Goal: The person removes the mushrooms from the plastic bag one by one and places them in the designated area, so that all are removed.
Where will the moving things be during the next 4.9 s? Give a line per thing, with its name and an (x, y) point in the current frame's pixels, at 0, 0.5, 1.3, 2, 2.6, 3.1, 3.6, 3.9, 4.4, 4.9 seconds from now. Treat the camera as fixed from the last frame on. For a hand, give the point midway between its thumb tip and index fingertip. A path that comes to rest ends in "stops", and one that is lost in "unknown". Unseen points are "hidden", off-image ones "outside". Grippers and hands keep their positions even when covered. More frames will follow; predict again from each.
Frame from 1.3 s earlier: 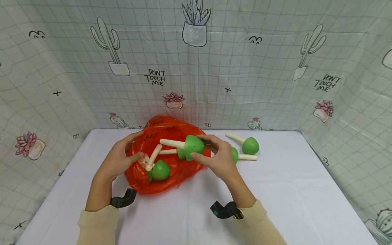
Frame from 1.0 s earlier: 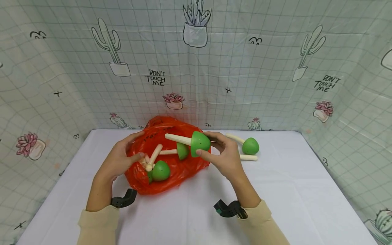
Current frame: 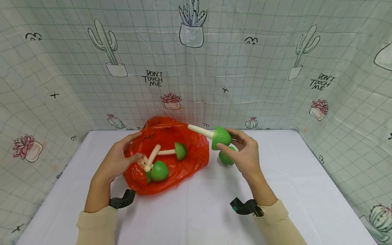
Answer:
green-capped toy mushroom: (217, 137) (232, 139) (249, 148) (248, 155) (248, 157) (247, 159) stops
right hand: (223, 137) (238, 138) (254, 148) (253, 154) (252, 157) (251, 159) (252, 159) (252, 159) (255, 158) (253, 153)

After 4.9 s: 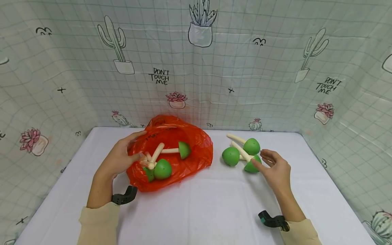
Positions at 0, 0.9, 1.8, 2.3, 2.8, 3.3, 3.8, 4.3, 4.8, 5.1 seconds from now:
green-capped toy mushroom: (180, 150) (180, 150) (180, 150) (180, 150) (180, 150) (180, 149) (180, 150) (183, 148) (196, 142) (212, 139)
right hand: (257, 155) (207, 153) (186, 155) (189, 150) (189, 146) (186, 147) (186, 148) (189, 147) (202, 142) (218, 139)

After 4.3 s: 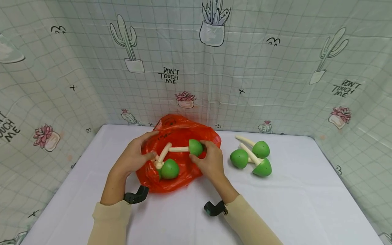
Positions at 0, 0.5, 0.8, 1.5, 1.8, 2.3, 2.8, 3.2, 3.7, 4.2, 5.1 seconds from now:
green-capped toy mushroom: (190, 148) (205, 143) (221, 140) (259, 141) (267, 144) (277, 151) (278, 156) (277, 157) (276, 160) stops
right hand: (197, 148) (210, 143) (227, 141) (264, 142) (272, 145) (282, 152) (284, 157) (283, 159) (281, 161) (280, 161) (284, 161)

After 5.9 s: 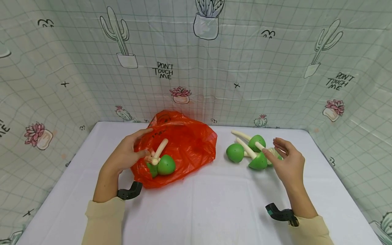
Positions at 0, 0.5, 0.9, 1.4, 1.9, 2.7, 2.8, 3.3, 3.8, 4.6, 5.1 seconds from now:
green-capped toy mushroom: (165, 164) (165, 164) (165, 164) (165, 164) (165, 164) (165, 163) (165, 163) (167, 162) (170, 160) (176, 156) (182, 152)
right hand: (270, 143) (227, 143) (201, 147) (180, 154) (172, 159) (168, 163) (168, 163) (170, 161) (172, 160) (179, 155) (186, 150)

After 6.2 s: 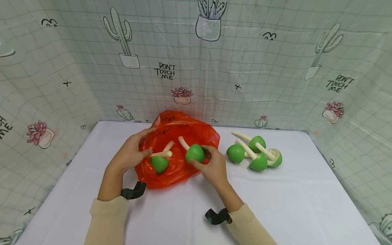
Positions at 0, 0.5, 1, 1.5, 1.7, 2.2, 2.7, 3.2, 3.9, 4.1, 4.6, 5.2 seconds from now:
green-capped toy mushroom: (193, 152) (202, 159) (224, 160) (248, 159) (255, 160) (255, 162) (250, 165) (247, 168) stops
right hand: (197, 152) (205, 159) (228, 161) (252, 161) (258, 162) (258, 164) (253, 168) (250, 171) (249, 171) (249, 171) (254, 171) (258, 165)

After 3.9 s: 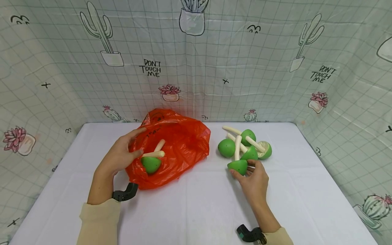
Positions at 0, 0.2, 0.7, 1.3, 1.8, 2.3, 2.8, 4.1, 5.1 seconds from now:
right hand: (240, 165) (240, 165) (245, 165) (248, 159) (227, 152) (197, 148) (173, 148) (157, 152) (164, 147)

